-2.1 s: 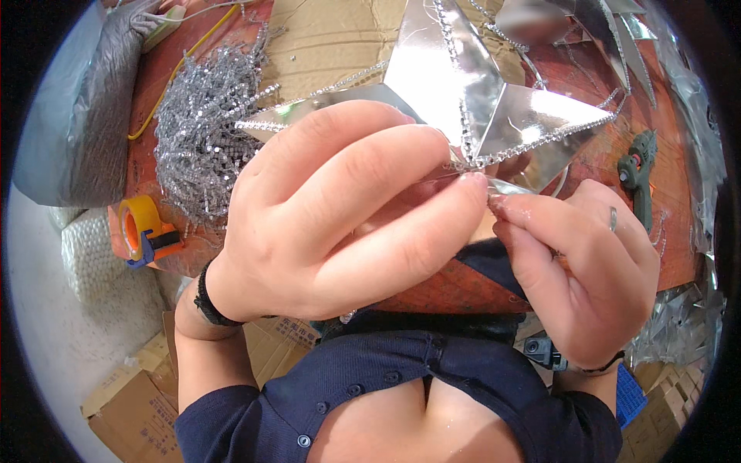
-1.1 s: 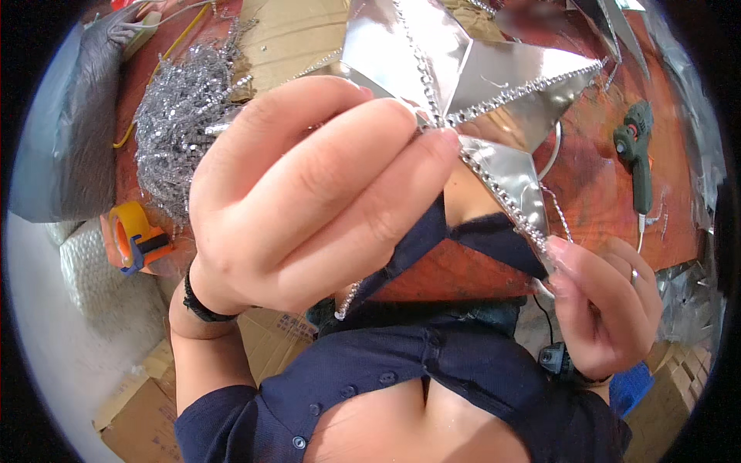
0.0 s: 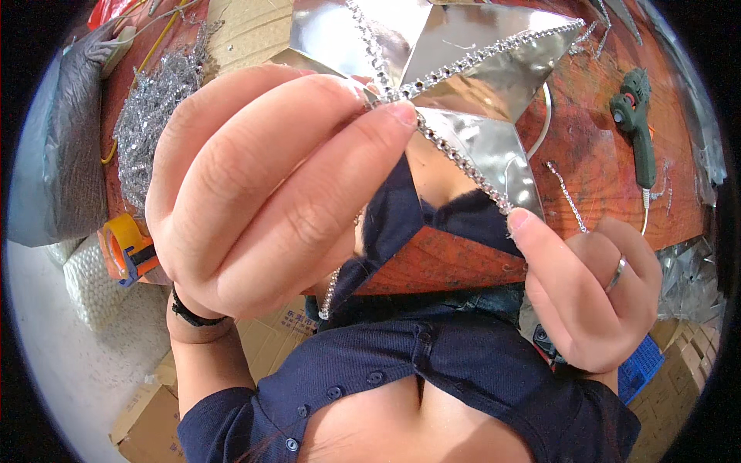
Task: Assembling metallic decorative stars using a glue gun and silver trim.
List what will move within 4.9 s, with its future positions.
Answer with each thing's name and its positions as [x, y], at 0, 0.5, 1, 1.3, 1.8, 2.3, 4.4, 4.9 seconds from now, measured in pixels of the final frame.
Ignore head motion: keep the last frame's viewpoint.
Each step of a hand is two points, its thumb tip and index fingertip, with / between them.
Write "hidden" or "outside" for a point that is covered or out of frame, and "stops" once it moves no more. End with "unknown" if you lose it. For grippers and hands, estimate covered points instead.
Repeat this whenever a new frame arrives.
silver metallic star: [399, 106] [383, 110] [383, 127] [391, 128] [396, 127] [393, 126] [399, 130] [381, 122]
silver beaded trim strip: [475, 174] [492, 204] [479, 195] [473, 189] [473, 191] [471, 188] [475, 187] [465, 179]
left hand: [352, 177]/[373, 108] [324, 160]/[354, 105] [305, 161]/[332, 89] [303, 155]/[333, 90] [307, 154]/[328, 91] [300, 150]/[322, 92] [315, 150]/[324, 88] [304, 143]/[320, 78]
right hand: [552, 266]/[530, 219] [553, 297]/[562, 268] [547, 275]/[564, 258] [544, 266]/[557, 242] [541, 252]/[543, 241] [546, 253]/[544, 246] [541, 242]/[541, 232] [568, 253]/[564, 251]

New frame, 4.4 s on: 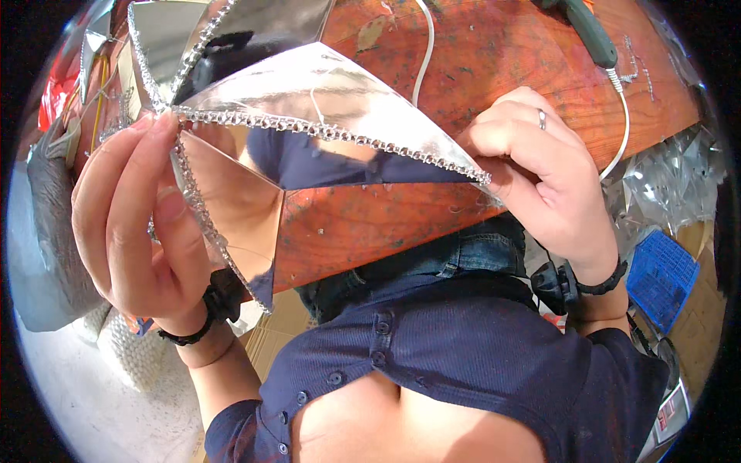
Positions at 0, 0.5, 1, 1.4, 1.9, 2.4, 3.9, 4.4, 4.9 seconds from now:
silver metallic star: [220, 122] [214, 121] [221, 131] [220, 128] [235, 122] [223, 119] [228, 102] [215, 99] [227, 76]
silver beaded trim strip: [336, 133] [334, 129] [332, 123] [331, 114] [342, 103] [337, 92] [348, 87] [354, 115] [354, 75]
left hand: [163, 174]/[157, 125] [152, 173]/[149, 121] [143, 178]/[144, 116] [146, 177]/[146, 112] [158, 170]/[160, 109] [142, 177]/[152, 114] [165, 164]/[171, 107] [198, 184]/[194, 131] [200, 223]/[172, 207]
right hand: [491, 167]/[481, 154] [522, 168]/[516, 167] [503, 179]/[492, 169] [510, 171]/[493, 161] [515, 159]/[494, 148] [518, 160]/[503, 131] [510, 127]/[492, 103] [530, 102]/[528, 109] outside

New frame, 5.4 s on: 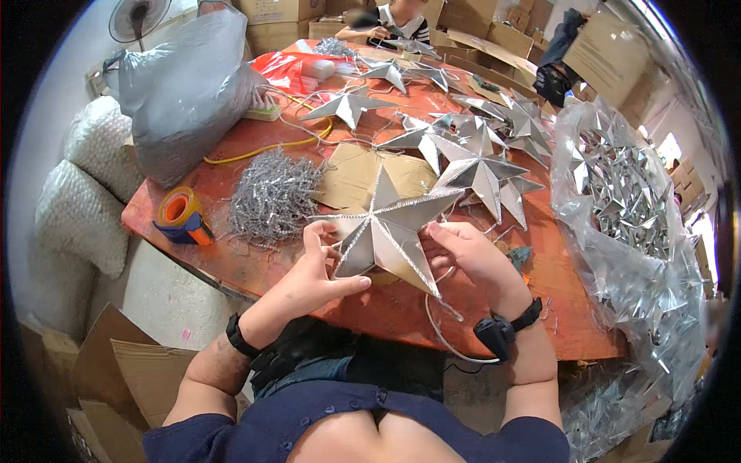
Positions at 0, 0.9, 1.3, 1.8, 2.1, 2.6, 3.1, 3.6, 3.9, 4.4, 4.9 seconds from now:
silver metallic star: [377, 220] [334, 167] [375, 198] [431, 195] [429, 201] [451, 209] [480, 209] [479, 216] [475, 217] [476, 220] [492, 211]
left hand: [364, 279]/[336, 230] [279, 221]/[283, 222] [299, 230]/[319, 231] [352, 187]/[362, 137] [417, 286]/[408, 221] [441, 271]/[435, 243] [447, 210]/[459, 170] [466, 198]/[465, 152] [464, 195]/[460, 147] [458, 197]/[480, 162] [449, 206]/[475, 170]
right hand: [431, 225]/[414, 239] [461, 154]/[458, 166] [434, 219]/[415, 148] [470, 242]/[492, 189] [462, 268]/[503, 207] [471, 274]/[518, 224] [480, 256]/[507, 216] [480, 258]/[503, 217] [479, 257]/[500, 218] stops

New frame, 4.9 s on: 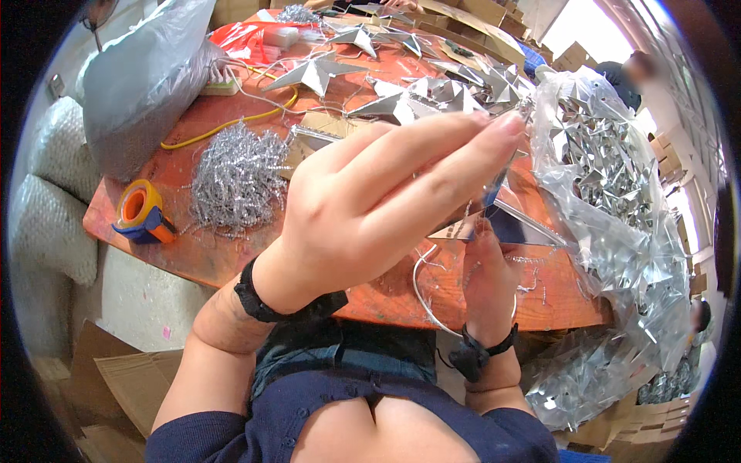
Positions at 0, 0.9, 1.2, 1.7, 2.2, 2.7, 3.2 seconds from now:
silver metallic star: [504, 194] [554, 152] [544, 130] [578, 258] [561, 276] [553, 256] [556, 254]
left hand: [449, 187]/[485, 146] [184, 196]/[186, 187] [178, 201]/[189, 208] [201, 197]/[206, 195] [206, 199]/[215, 203] [216, 206]/[218, 207] [208, 208]/[210, 201]
right hand: [472, 231]/[485, 195] [559, 182]/[576, 164] [542, 162]/[558, 142] [570, 290]/[588, 274] [555, 314]/[568, 286] [576, 259]/[575, 252] [494, 198]/[489, 196]

